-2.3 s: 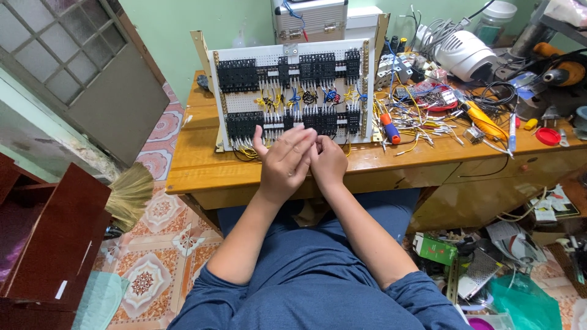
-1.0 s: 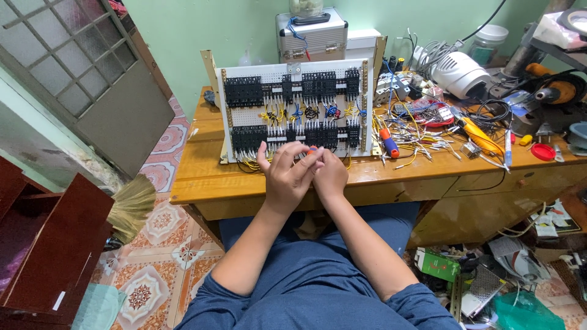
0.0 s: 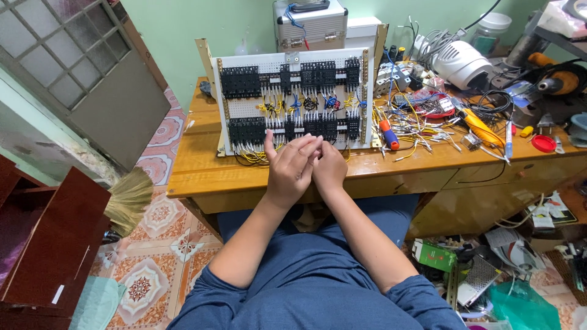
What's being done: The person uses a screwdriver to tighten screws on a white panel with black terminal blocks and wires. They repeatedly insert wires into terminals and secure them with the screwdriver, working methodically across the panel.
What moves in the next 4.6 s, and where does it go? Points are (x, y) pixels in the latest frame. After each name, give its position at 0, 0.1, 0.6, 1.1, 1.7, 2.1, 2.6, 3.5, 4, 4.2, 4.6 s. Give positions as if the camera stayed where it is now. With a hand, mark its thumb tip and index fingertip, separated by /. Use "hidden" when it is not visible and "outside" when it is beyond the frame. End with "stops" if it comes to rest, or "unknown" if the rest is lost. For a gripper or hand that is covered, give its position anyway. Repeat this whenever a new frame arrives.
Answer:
orange and blue screwdriver: (311, 149) (311, 150) (312, 152) (313, 158) (311, 161) (312, 161) (313, 162) (317, 144) (320, 141) (329, 137) (337, 136)
left hand: (318, 152)/(322, 140) (318, 152)/(322, 141) (320, 152)/(319, 134) (323, 156)/(322, 143) (322, 158)/(322, 145) (322, 159)/(322, 146) (325, 162)/(323, 146) (327, 151)/(323, 131) (329, 149)/(324, 131) (339, 145)/(336, 128) (347, 143)/(349, 126)
right hand: (315, 150)/(318, 155) (315, 150)/(318, 155) (331, 178)/(333, 174) (347, 159)/(348, 156) (348, 141)/(349, 138) (340, 145)/(342, 136) (341, 146)/(342, 135) (332, 150)/(334, 145) (342, 147)/(343, 142) (342, 144)/(343, 140) (341, 142)/(348, 140)

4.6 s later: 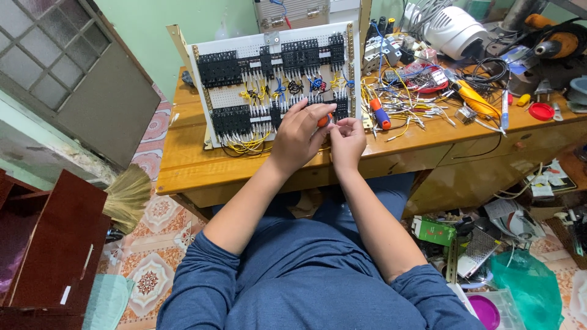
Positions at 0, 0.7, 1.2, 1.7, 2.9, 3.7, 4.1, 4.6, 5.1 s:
left hand: (334, 126)/(334, 108) (340, 128)/(347, 126) (346, 115)/(349, 116) (346, 120)/(355, 105) (347, 121)/(353, 104) (341, 116)/(365, 91) (352, 119)/(363, 101) (349, 117)/(365, 96) (320, 116)/(325, 90)
right hand: (331, 125)/(339, 122) (334, 124)/(341, 124) (339, 116)/(343, 118) (337, 121)/(341, 125) (332, 124)/(332, 125) (334, 118)/(333, 119) (331, 120)/(330, 120) stops

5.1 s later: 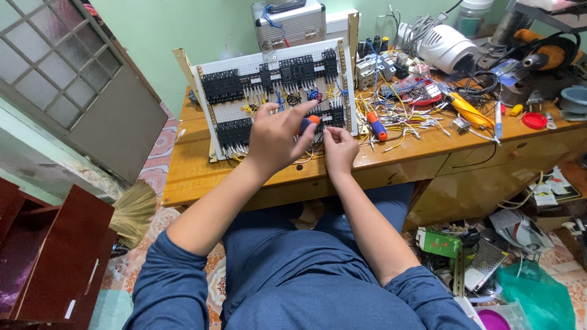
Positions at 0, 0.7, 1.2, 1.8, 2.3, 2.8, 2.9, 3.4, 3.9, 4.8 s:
orange and blue screwdriver: (309, 124) (278, 142) (273, 144) (277, 143) (291, 134) (314, 127) (313, 127) (308, 127) (308, 126) (293, 147)
left hand: (313, 128)/(317, 104) (284, 146)/(280, 129) (278, 147)/(275, 131) (282, 146)/(278, 132) (297, 137)/(291, 125) (320, 131)/(317, 118) (320, 131)/(316, 118) (314, 131)/(310, 118) (314, 131)/(310, 117) (296, 152)/(287, 142)
right hand: (325, 131)/(327, 129) (330, 132)/(333, 132) (331, 129)/(347, 129) stops

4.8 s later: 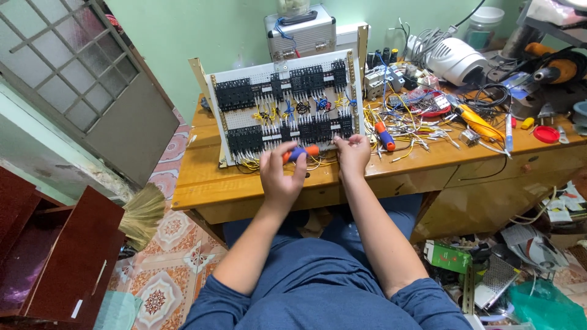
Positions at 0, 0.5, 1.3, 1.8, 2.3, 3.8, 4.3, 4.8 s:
orange and blue screwdriver: (301, 153) (275, 156) (273, 100) (274, 109) stops
left hand: (303, 157)/(296, 148) (272, 156)/(268, 149) (310, 90)/(313, 73) (314, 95)/(313, 72) stops
right hand: (335, 135)/(351, 137) (337, 137)/(348, 137) (331, 140)/(340, 140) (332, 144)/(339, 140) (332, 143)/(336, 141) (333, 145)/(340, 141) (333, 144)/(335, 141) (332, 144)/(334, 140)

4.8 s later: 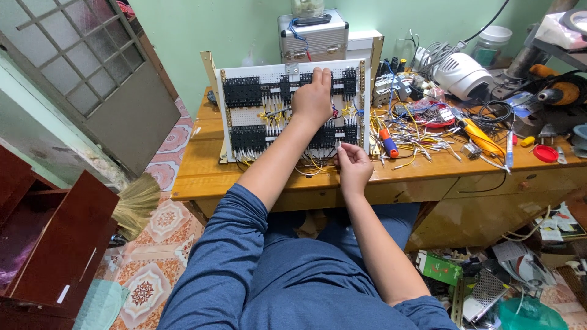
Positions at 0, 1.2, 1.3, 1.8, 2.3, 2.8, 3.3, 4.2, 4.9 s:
orange and blue screwdriver: (284, 109) (284, 110) (284, 110) (285, 110) (284, 109) (336, 80) (328, 140) hidden (345, 136)
left hand: (321, 100)/(326, 73) (321, 101)/(326, 72) (321, 101)/(325, 72) (321, 102)/(325, 72) (321, 101)/(325, 73) (334, 92)/(347, 67) (341, 143)/(332, 136) (351, 149)/(350, 143) (344, 142)/(349, 123)
right hand: (339, 148)/(342, 144) (335, 149)/(340, 145) (337, 149)/(341, 145) (338, 147)/(343, 146) (335, 150)/(340, 149) (337, 151)/(342, 149) (340, 151)/(348, 150) stops

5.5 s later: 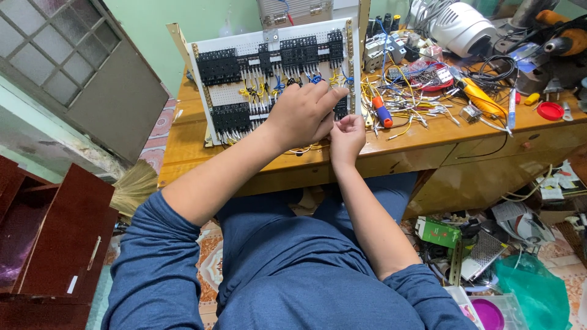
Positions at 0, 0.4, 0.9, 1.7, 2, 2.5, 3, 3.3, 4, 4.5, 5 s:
orange and blue screwdriver: hidden hidden hidden (328, 111) (325, 116) (326, 117) (327, 111) (312, 113) (276, 118) (249, 122) (283, 130)
yellow wire with white ends: (316, 147) hidden hidden hidden hidden hidden hidden hidden hidden (297, 150) (297, 150)
left hand: (332, 112)/(344, 89) (339, 113)/(350, 93) (344, 123)/(345, 109) (330, 124)/(338, 107) (334, 123)/(337, 115) (338, 122)/(339, 115) (333, 119)/(339, 107) (333, 119)/(341, 96) (339, 127)/(346, 114) (254, 130)/(239, 114) (286, 137)/(277, 120)
right hand: (333, 121)/(344, 122) (328, 118)/(341, 112) (337, 117)/(351, 117) (331, 118)/(348, 113) (333, 118)/(348, 112) (337, 118)/(348, 112) (329, 120)/(348, 113) (330, 122)/(348, 113) (337, 119)/(342, 120) (313, 132)/(316, 129) (306, 137)/(309, 136)

